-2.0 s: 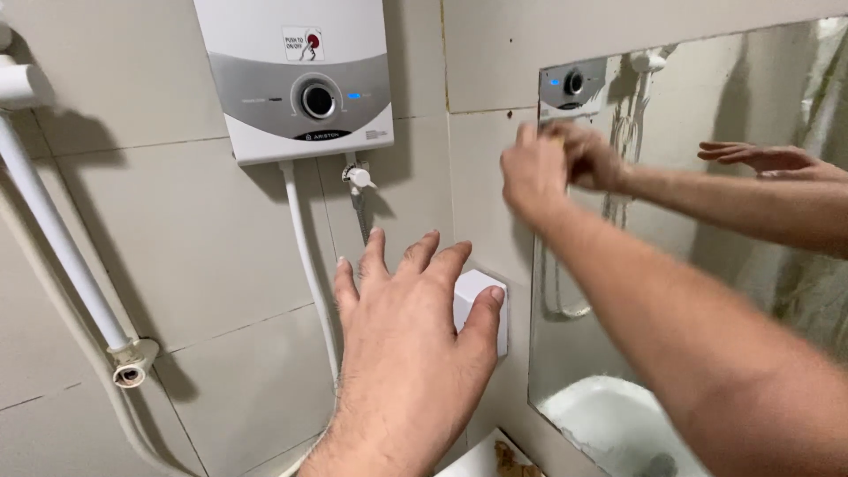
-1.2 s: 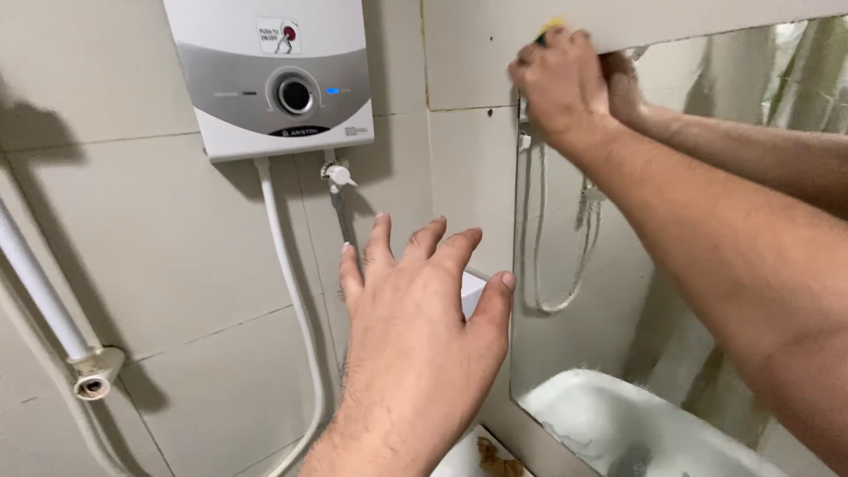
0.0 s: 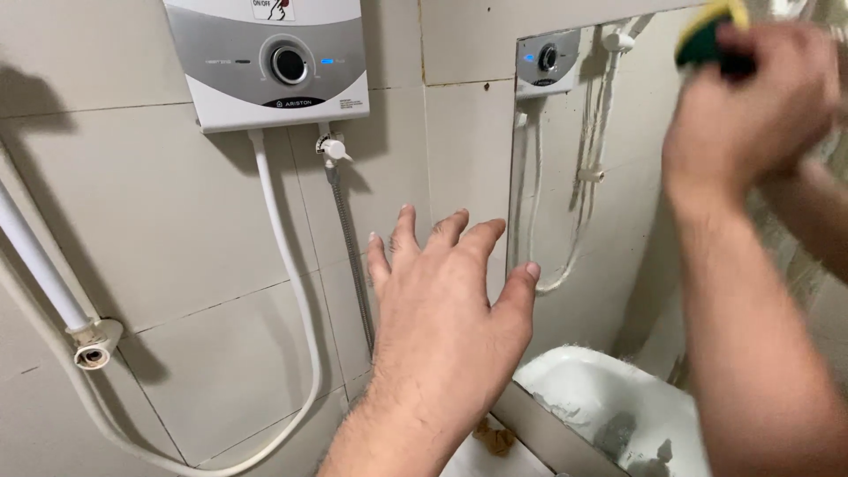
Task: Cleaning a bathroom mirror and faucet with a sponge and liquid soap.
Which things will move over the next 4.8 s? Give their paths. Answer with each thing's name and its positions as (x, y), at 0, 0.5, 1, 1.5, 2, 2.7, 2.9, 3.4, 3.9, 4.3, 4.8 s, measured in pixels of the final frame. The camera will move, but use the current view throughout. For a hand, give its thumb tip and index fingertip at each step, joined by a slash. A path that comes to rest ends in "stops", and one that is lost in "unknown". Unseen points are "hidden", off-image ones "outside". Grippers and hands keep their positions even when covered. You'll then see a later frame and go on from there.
yellow and green sponge: (713, 36) outside outside outside (740, 192) (553, 338) (550, 290) (510, 296) (516, 345) (595, 320) (669, 352)
left hand: (524, 273)/(491, 230) (534, 273)/(505, 225) (555, 285)/(527, 228) (557, 302)/(530, 244) (564, 300)/(533, 247) (513, 320)/(486, 272) (492, 318)/(465, 273) (472, 323)/(447, 280) (458, 338)/(431, 299) (492, 346)/(464, 302) (530, 373)/(502, 319)
right hand: (730, 86)/(722, 62) outside outside outside (737, 239)/(757, 214) (563, 363)/(555, 346) (558, 319)/(558, 293) (516, 317)/(513, 304) (531, 370)/(514, 341) (601, 339)/(607, 317) (684, 377)/(688, 352)

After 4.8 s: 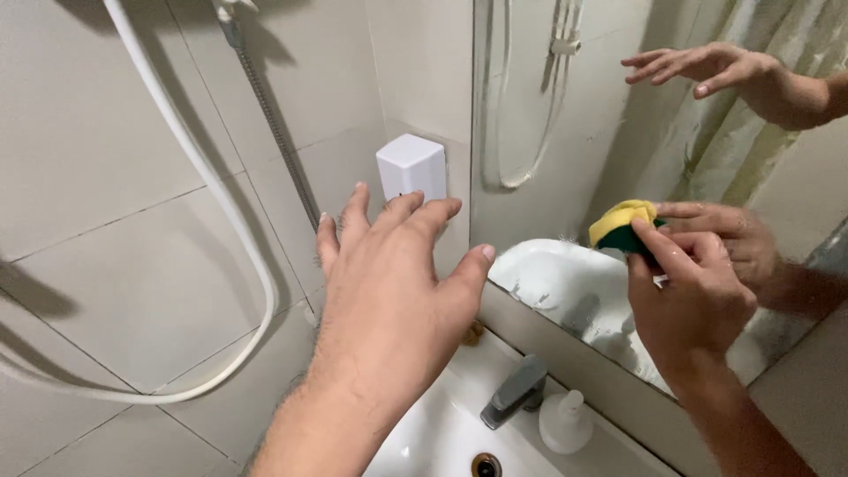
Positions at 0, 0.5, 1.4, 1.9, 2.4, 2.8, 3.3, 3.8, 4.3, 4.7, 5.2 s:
yellow and green sponge: (624, 229) (704, 319) (656, 372) (556, 311) (498, 279) (468, 259) (480, 264) (493, 270) (507, 277) (543, 284) (585, 285)
left hand: (481, 257)/(449, 203) (497, 269)/(464, 225) (515, 288)/(486, 242) (456, 279)/(431, 231) (395, 265)/(374, 222) (366, 263)/(342, 220) (344, 282)/(318, 250) (358, 289)/(335, 257) (434, 280)/(408, 237) (458, 277)/(430, 228) (465, 285)/(434, 238)
right hand: (636, 252)/(643, 227) (701, 355)/(726, 356) (667, 398)/(676, 390) (563, 319)/(565, 312) (509, 298)/(508, 293) (487, 277)/(487, 268) (477, 283)/(476, 274) (481, 294)/(483, 289) (522, 283)/(516, 283) (552, 287)/(547, 284) (623, 271)/(617, 262)

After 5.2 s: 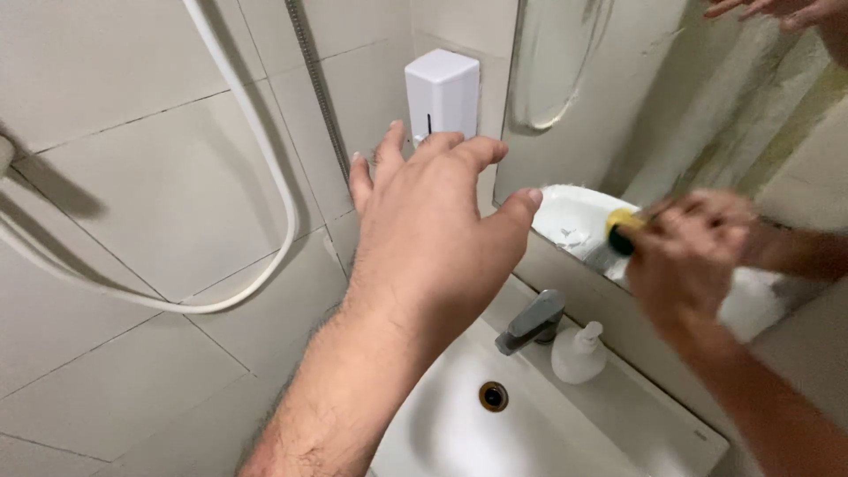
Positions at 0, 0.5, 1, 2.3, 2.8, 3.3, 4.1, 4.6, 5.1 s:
yellow and green sponge: (623, 232) (705, 209) (809, 192) outside (532, 213) (456, 411) (495, 404) (498, 395) (501, 393)
left hand: (526, 195)/(492, 149) (541, 201)/(508, 158) (572, 188)/(538, 142) (523, 148)/(489, 92) (491, 195)/(461, 149) (501, 277)/(491, 274) (515, 329)/(505, 335) (527, 305)/(520, 315) (488, 362)/(489, 352)
right hand: (668, 218)/(662, 209) (721, 236)/(727, 221) (805, 225)/(819, 214) (547, 7)/outside (537, 232)/(531, 217) (456, 412)/(447, 406) (498, 371)/(479, 386) (490, 359)/(477, 367) (495, 373)/(489, 373)

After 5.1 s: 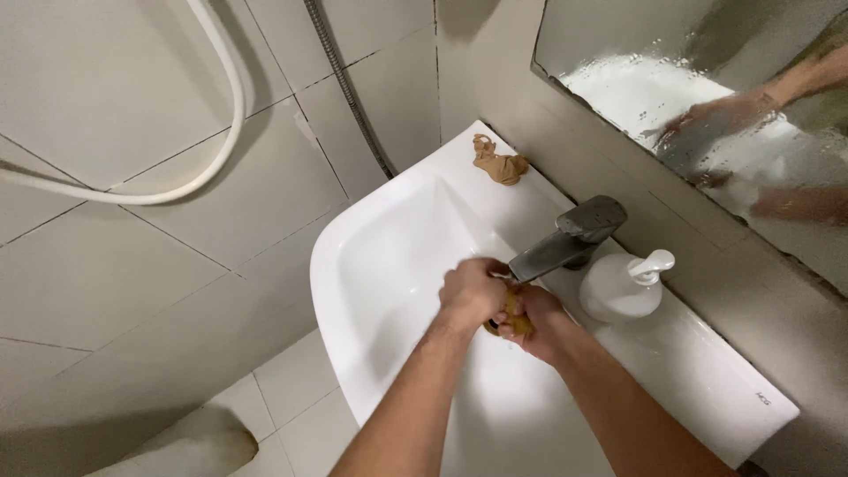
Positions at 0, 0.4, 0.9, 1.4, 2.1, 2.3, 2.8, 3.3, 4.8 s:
yellow and green sponge: (514, 318) (502, 333) (503, 301) (496, 299) (497, 307) (499, 307) (500, 308) stops
left hand: (503, 284)/(505, 271) (541, 294)/(523, 290) (484, 271)/(492, 264) (489, 274)/(494, 268) (496, 276)/(498, 269) (497, 275)/(500, 270) (498, 280)/(502, 271) (500, 280)/(504, 272) (511, 279)/(509, 269)
right hand: (510, 295)/(503, 294) (509, 290)/(482, 299) (508, 316)/(506, 297) (503, 296)/(489, 283) (509, 305)/(493, 292) stops

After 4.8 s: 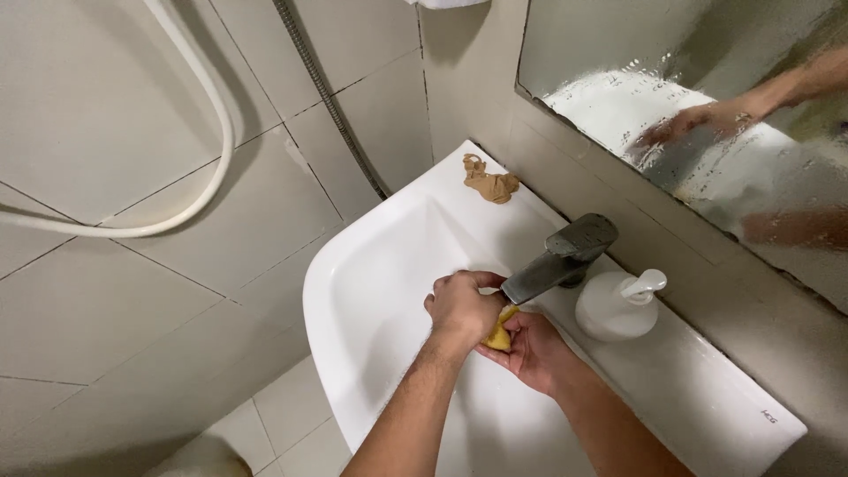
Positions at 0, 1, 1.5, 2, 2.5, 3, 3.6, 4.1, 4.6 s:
yellow and green sponge: (500, 331) (509, 341) (515, 346) (504, 345) (494, 346) (493, 345) (498, 352) stops
chrome faucet lever: (582, 236) (584, 240) (570, 244) stops
left hand: (506, 297)/(504, 287) (548, 245)/(541, 258) (528, 263)/(521, 270) (424, 297)/(397, 285) (363, 345)/(335, 316) (345, 370)/(341, 318) stops
right hand: (504, 321)/(488, 314) (490, 298)/(484, 305) (497, 289)/(493, 304) (506, 335)/(496, 327) (496, 335)/(491, 332) (501, 339)/(479, 332) (506, 354)/(483, 336) (507, 350)/(483, 330) (509, 346)/(485, 330)

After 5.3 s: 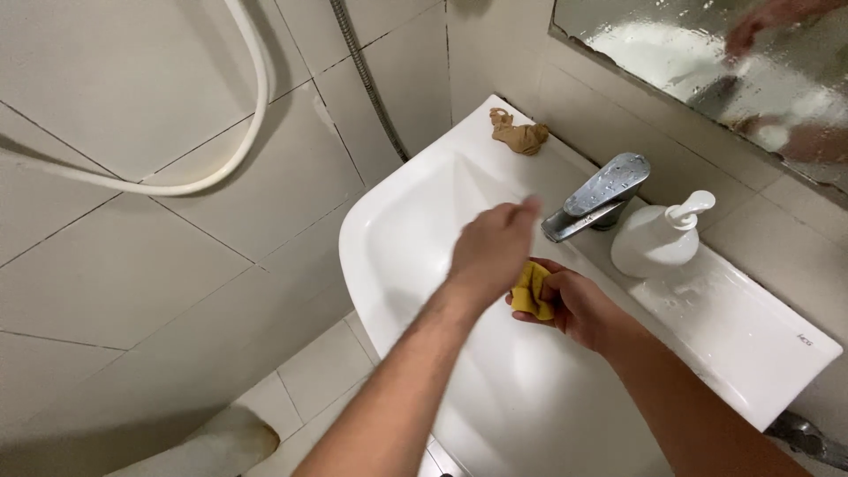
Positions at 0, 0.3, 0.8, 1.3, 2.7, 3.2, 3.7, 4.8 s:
yellow and green sponge: (531, 290) (539, 305) (540, 303) (510, 255) (541, 289) hidden hidden (476, 267)
chrome faucet lever: (607, 184) (614, 182) (615, 182) (629, 170) (628, 171) (627, 173) (609, 185) (610, 186)
left hand: (533, 198)/(530, 226) (581, 193)/(567, 244) (579, 198)/(573, 213) (609, 174)/(599, 185) (529, 221)/(530, 205) (596, 170)/(585, 187) (561, 213)/(555, 216) (498, 289)/(486, 277)
right hand: (543, 288)/(517, 266) (535, 258)/(515, 275) (536, 251)/(517, 268) (526, 244)/(513, 258) (543, 275)/(538, 257) (534, 230)/(529, 249) (518, 271)/(515, 271) (525, 258)/(491, 277)

